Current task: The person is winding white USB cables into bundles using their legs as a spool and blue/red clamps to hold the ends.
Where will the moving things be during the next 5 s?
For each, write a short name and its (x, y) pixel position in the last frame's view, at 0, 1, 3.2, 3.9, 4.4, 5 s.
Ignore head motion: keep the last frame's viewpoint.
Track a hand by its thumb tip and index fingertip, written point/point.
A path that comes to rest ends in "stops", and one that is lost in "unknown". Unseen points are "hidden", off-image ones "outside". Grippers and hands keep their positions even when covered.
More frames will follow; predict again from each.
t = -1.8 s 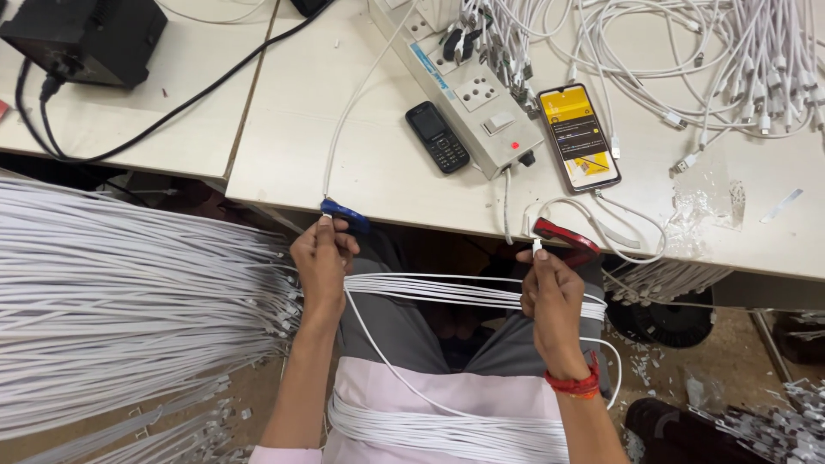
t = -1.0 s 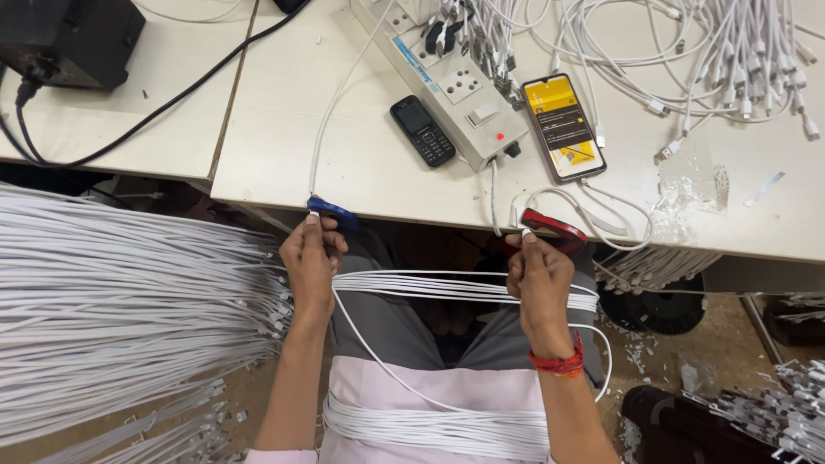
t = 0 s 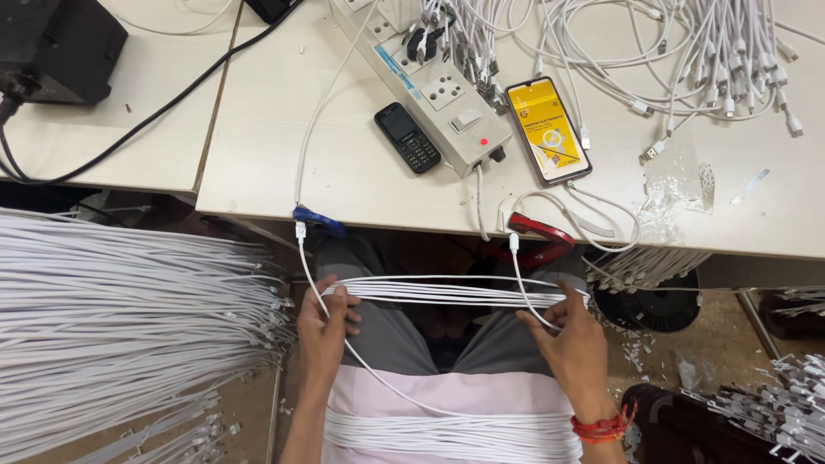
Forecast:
white USB cable: hidden hidden hidden hidden (435, 398) (501, 402)
left hand: (340, 289)/(337, 280) (335, 287)/(343, 285) (132, 357)/(145, 356) (314, 334)/(319, 334) (386, 377)/(394, 391) (216, 402)/(248, 411)

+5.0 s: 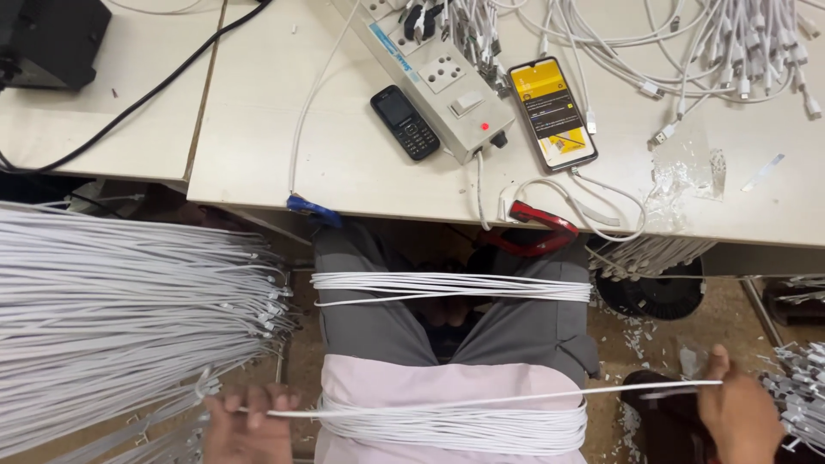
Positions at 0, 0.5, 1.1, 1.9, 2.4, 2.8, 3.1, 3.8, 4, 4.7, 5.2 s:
white USB cable: (496, 398) (504, 397) (490, 400) (447, 405) (445, 402) (446, 403) (445, 405) (445, 408) (449, 411) (443, 405) (442, 405)
left hand: (204, 401)/(237, 410) (189, 356)/(214, 348) (306, 300)/(332, 302) (296, 228)/(316, 231) (294, 215)/(313, 220) (292, 217)/(312, 225) (292, 217)/(313, 226) (292, 218)/(313, 230) (295, 218)/(317, 232) (281, 220)/(321, 234) (285, 231)/(316, 241)
right hand: (720, 352)/(720, 367) (821, 379)/(796, 373) (732, 319)/(723, 314) (515, 325)/(500, 331) (521, 263)/(511, 272) (516, 242)/(507, 252) (516, 241)/(506, 252) (518, 236)/(507, 247) (519, 235)/(508, 247) (513, 231)/(495, 246) (509, 241)/(489, 257)

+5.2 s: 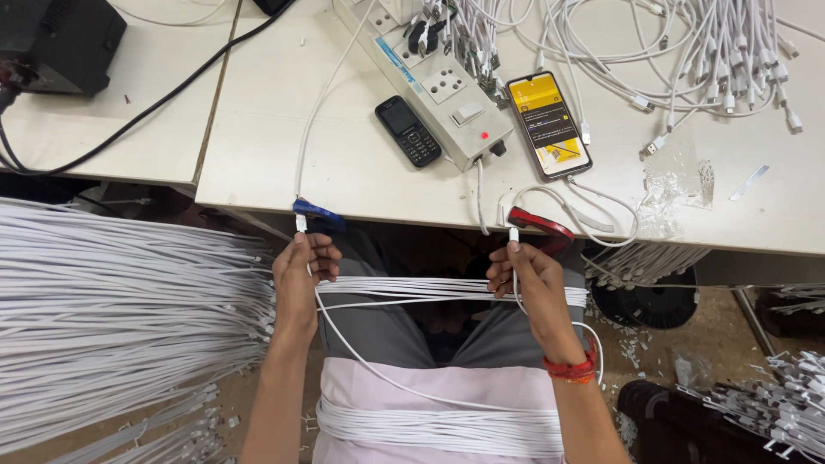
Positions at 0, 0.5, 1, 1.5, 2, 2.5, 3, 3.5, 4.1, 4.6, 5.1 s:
left hand: (299, 233)/(329, 243) (300, 230)/(322, 252) (303, 231)/(324, 251) (297, 231)/(320, 250) (299, 228)/(319, 248) (301, 232)/(323, 251) (302, 230)/(324, 250) (302, 231)/(325, 253) (302, 232)/(325, 252) (286, 236)/(320, 250) (292, 255)/(325, 259)
right hand: (515, 244)/(495, 259) (517, 244)/(500, 261) (517, 242)/(499, 258) (505, 238)/(502, 251) (506, 239)/(504, 256) (500, 258)/(505, 276) (521, 249)/(498, 268) (524, 242)/(501, 259) (526, 233)/(498, 244) (537, 244)/(511, 253) (540, 270)/(535, 268)

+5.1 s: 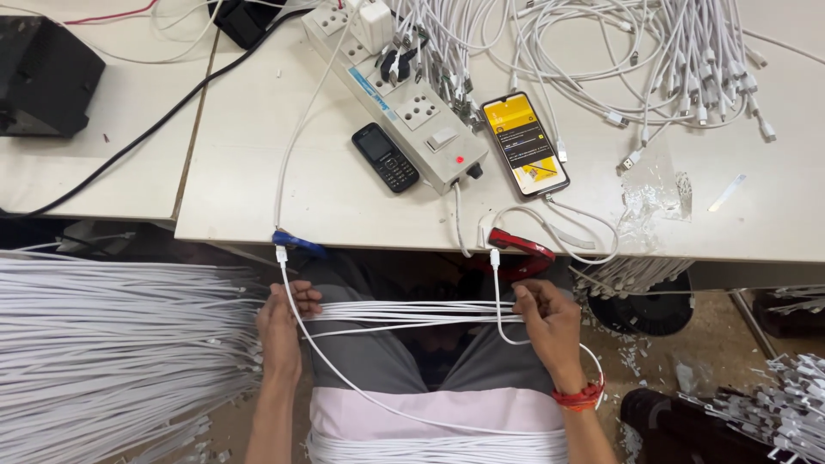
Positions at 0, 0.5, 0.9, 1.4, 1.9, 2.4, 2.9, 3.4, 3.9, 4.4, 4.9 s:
left hand: (273, 285)/(307, 287) (280, 261)/(302, 278) (276, 259)/(297, 277) (282, 257)/(303, 279) (283, 256)/(302, 278) (284, 256)/(304, 277) (284, 258)/(303, 278) (284, 257)/(302, 279) (283, 257)/(302, 278) (281, 256)/(304, 272) (277, 254)/(298, 268)
right hand: (521, 290)/(516, 287) (509, 263)/(476, 272) (502, 261)/(481, 279) (501, 261)/(481, 277) (482, 291)/(469, 296) (484, 266)/(480, 279) (486, 265)/(482, 276) (486, 257)/(484, 277) (490, 253)/(485, 272) (484, 279)/(484, 284) (485, 304)/(490, 299)

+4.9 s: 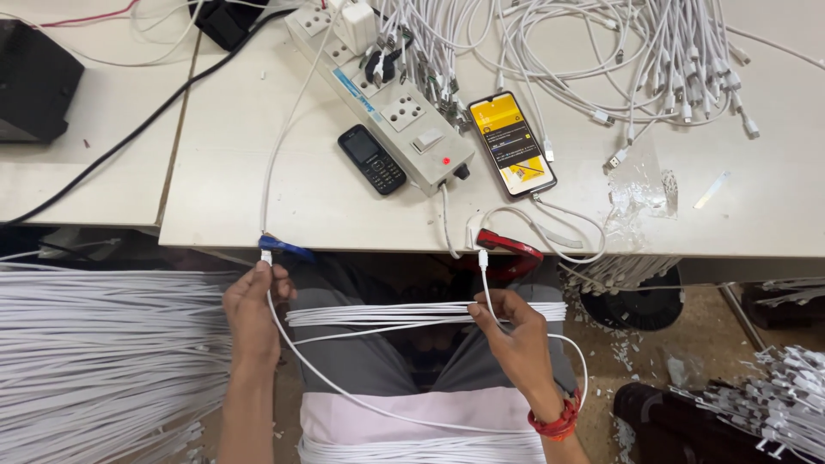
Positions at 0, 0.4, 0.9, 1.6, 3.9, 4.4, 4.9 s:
right hand: (473, 307)/(478, 301) (472, 310)/(476, 307) (467, 316)/(472, 312) (465, 319)/(469, 316) unknown

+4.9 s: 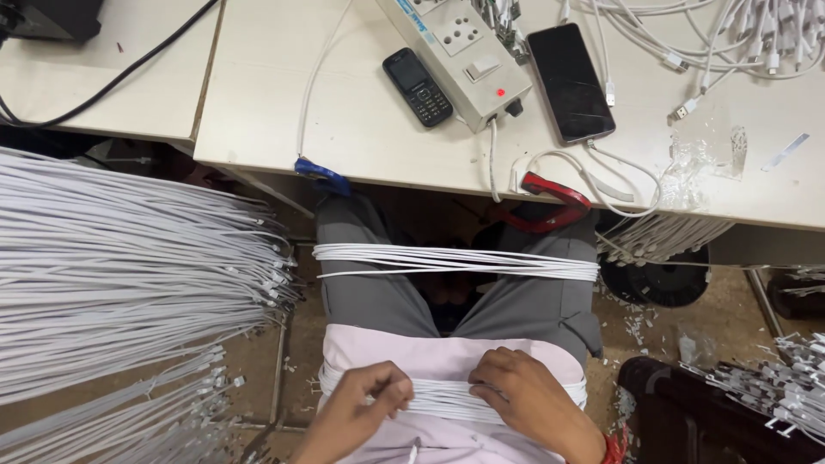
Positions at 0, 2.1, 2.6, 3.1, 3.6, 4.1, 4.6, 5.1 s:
white USB cable: hidden (532, 329) (481, 332) (476, 327) (479, 326) (494, 319) stops
left hand: (405, 385)/(403, 403) (288, 233)/(303, 235) (325, 216)/(336, 214) (310, 191)/(326, 195) (309, 178)/(323, 185) stops

